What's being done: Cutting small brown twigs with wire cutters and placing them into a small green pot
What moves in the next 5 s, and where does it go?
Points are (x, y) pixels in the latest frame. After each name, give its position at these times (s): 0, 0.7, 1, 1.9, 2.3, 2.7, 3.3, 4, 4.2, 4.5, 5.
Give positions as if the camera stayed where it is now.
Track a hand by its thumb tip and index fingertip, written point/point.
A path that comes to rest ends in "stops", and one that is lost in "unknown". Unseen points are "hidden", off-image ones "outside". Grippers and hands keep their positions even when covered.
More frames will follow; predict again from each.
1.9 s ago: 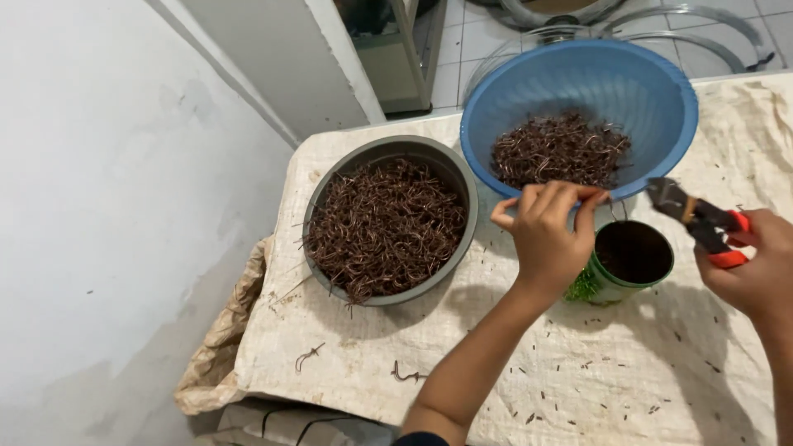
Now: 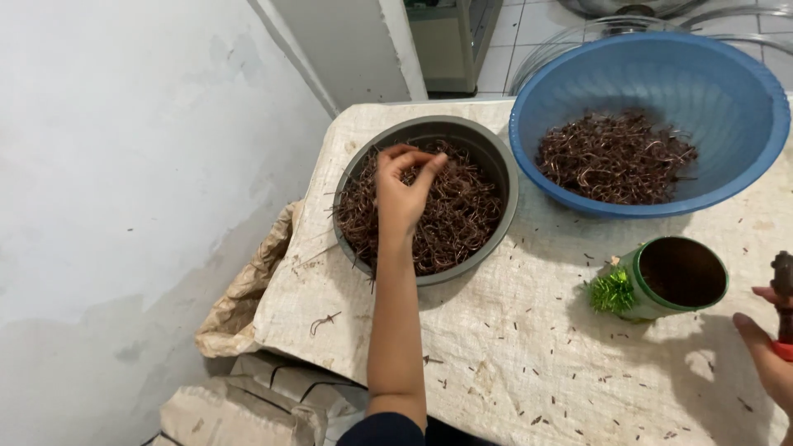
black wire cutters with red handles: (784, 304) (759, 276) (746, 262) (762, 258) (768, 263) (770, 262) (787, 257) (776, 272) (775, 273) (760, 276) (763, 272)
tangled bunch of brown twigs: hidden (481, 158) (549, 197) (662, 237) (669, 243) (674, 239) (694, 221) (680, 230) (667, 237) stops
left hand: (446, 160)/(438, 162) (458, 157)/(455, 155) (516, 181)/(515, 169) (625, 212)/(624, 204) (633, 219)/(630, 211) (643, 214)/(652, 200) (687, 268)/(691, 250) (665, 244)/(673, 257) (669, 262)/(650, 230) (672, 275)/(685, 228) (654, 248)/(664, 210)

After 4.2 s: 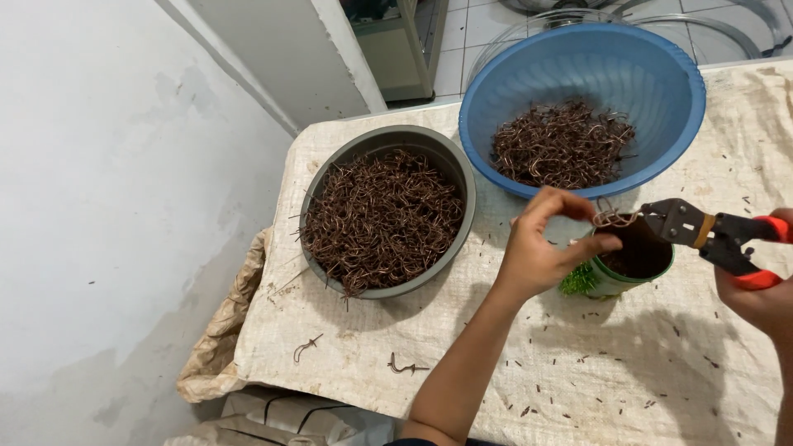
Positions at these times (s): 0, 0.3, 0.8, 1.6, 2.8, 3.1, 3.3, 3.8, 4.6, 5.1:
black wire cutters with red handles: (717, 235) (704, 241) (707, 236) (698, 246) (684, 230) (738, 220) (764, 219) (753, 232) (746, 243) (739, 246)
tangled bunch of brown twigs: (615, 217) (610, 219) (612, 218) (621, 244) (615, 202) (589, 168) (566, 133) hidden hidden hidden
left hand: (611, 242)/(593, 215) (618, 254)/(623, 208) (599, 231)/(601, 194) (592, 245)/(613, 245) (590, 233)/(604, 221) (573, 194)/(584, 176) (558, 163)/(562, 140) (609, 226)/(613, 236) (627, 229)/(624, 238) (623, 231)/(623, 229)
right hand: (734, 256)/(763, 221) (712, 257)/(742, 224) (726, 258)/(751, 222) (702, 268)/(736, 210) (696, 252)/(724, 244) (713, 233)/(741, 230) (721, 227)/(742, 227) (708, 239)/(734, 234) (706, 246)/(742, 237) (701, 251)/(736, 237)

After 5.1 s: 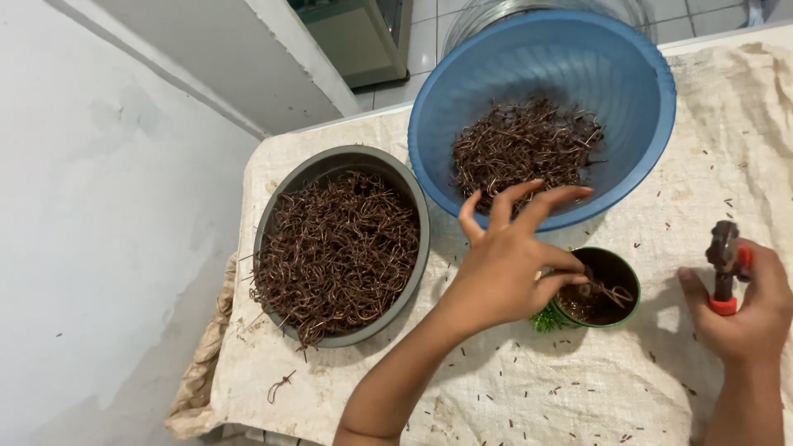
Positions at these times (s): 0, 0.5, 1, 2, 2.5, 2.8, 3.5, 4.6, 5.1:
black wire cutters with red handles: (725, 265) (705, 288) (666, 287) (662, 279) (663, 280) (668, 284) (669, 286) (660, 279) (658, 269)
hooked brown twig: (607, 291) (572, 260) (582, 268) (571, 280) (571, 264) (577, 266) (584, 266) (578, 255) (574, 253)
left hand: (583, 287)/(584, 282) (538, 269)/(534, 258) (551, 284)/(552, 284) (556, 296)/(556, 305) (551, 289)/(556, 295) (558, 294)/(561, 298) (556, 292)/(570, 304) (570, 291)/(571, 298) (563, 288)/(570, 297)
right hand: (683, 271)/(722, 253) (671, 294)/(712, 266) (679, 310)/(710, 275) (668, 299)/(703, 272) (678, 301)/(714, 269) (679, 305)/(721, 271) (663, 306)/(710, 271) (653, 299)/(701, 275) (674, 293)/(701, 268)

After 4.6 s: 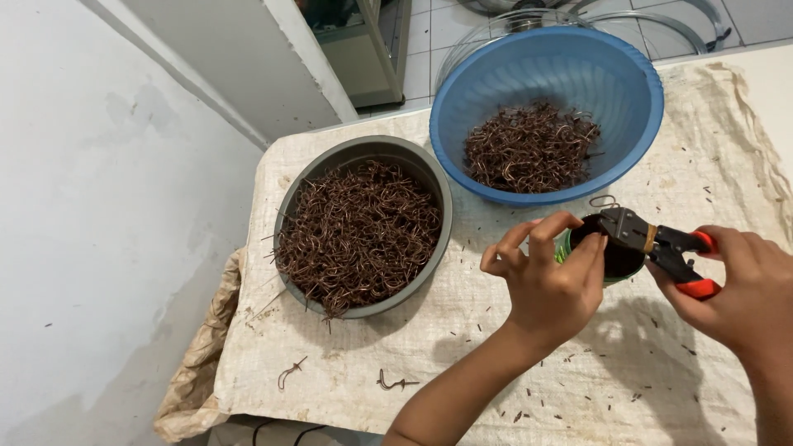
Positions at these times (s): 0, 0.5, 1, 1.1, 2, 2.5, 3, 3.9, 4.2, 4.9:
black wire cutters with red handles: (663, 245) (658, 242) (657, 232) (655, 226) (698, 205) (728, 238) (720, 258) (736, 285) (737, 285) (737, 275)
hooked brown twig: (602, 208) (599, 206) (600, 201) (598, 195) (578, 174) hidden hidden hidden hidden hidden
left hand: (596, 242)/(598, 246) (589, 239)/(597, 245) (590, 234)/(591, 240) (590, 232)/(591, 236) (565, 190)/(557, 184) (592, 221)/(605, 207) (596, 239)/(595, 247) (585, 291)/(588, 303) (603, 326)/(606, 322) (589, 266)/(592, 272)
right hand: (658, 264)/(698, 239) (674, 263)/(695, 238) (684, 253)/(699, 234) (684, 249)/(698, 231) (684, 231)/(712, 210) (682, 252)/(694, 245) (678, 269)/(682, 239) (686, 296)/(692, 253) (686, 296)/(691, 252) (687, 285)/(691, 246)

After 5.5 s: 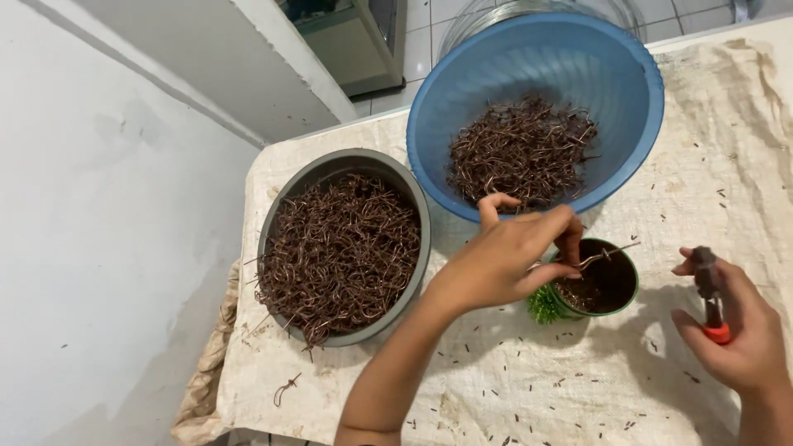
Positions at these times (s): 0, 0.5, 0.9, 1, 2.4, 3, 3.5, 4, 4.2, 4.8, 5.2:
black wire cutters with red handles: (709, 292) (672, 297) (663, 303) (663, 302) (652, 253) (697, 284) (739, 274) (751, 245) (751, 240) (697, 245) (676, 256)
long knotted brown twig: (605, 254) (586, 278) (585, 290) (581, 293) (564, 269) (586, 250) (577, 244) (571, 243) (569, 245) (548, 254) (560, 262)
left hand: (577, 278)/(574, 249) (570, 301)/(553, 286) (543, 307)/(549, 305) (541, 307)/(545, 311) (560, 280)/(539, 301) (580, 278)/(557, 292) (573, 275)/(548, 291) (568, 271)/(545, 288) (569, 273)/(542, 293) (550, 282)/(531, 293) (561, 292)/(539, 301)
right hand: (677, 313)/(693, 256) (688, 321)/(715, 264) (680, 325)/(706, 269) (678, 326)/(703, 268) (672, 278)/(695, 256) (653, 302)/(678, 259) (697, 296)/(711, 269) (680, 298)/(687, 265) (677, 290)/(686, 257) (718, 281)/(731, 246) (727, 286)/(756, 243)

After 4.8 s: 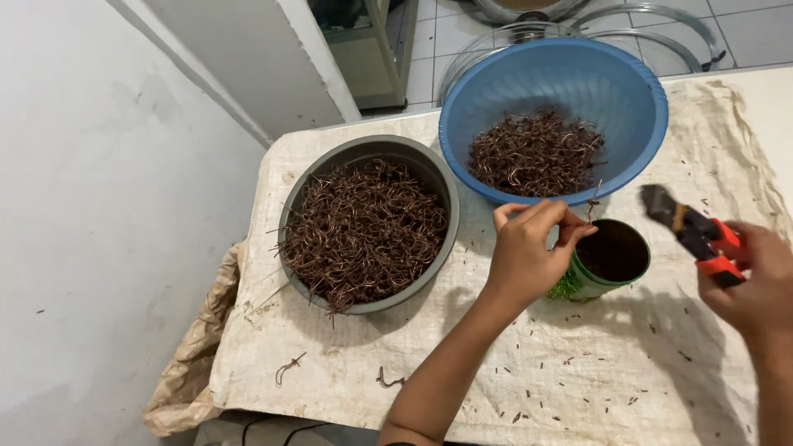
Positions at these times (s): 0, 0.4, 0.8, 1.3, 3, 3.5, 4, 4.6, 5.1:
black wire cutters with red handles: (694, 230) (682, 231) (674, 236) (673, 241) hidden hidden (705, 293) (689, 286) (689, 289)
long knotted brown twig: (592, 203) (600, 213) (604, 218) (607, 219) hidden hidden hidden hidden hidden
curved brown twig: hidden hidden hidden hidden hidden (427, 173) (579, 206) (649, 234) (675, 231)
left hand: (592, 229)/(573, 239) (599, 240)/(580, 248) (594, 242)/(586, 255) (591, 246)/(592, 255) (401, 220)/(399, 212) (421, 188)/(416, 178) (554, 204)/(559, 219) (606, 236)/(605, 239) (630, 232)/(632, 248)
right hand: (711, 260)/(722, 230) (724, 256)/(750, 217) (714, 262)/(744, 216) (713, 248)/(736, 233) unknown

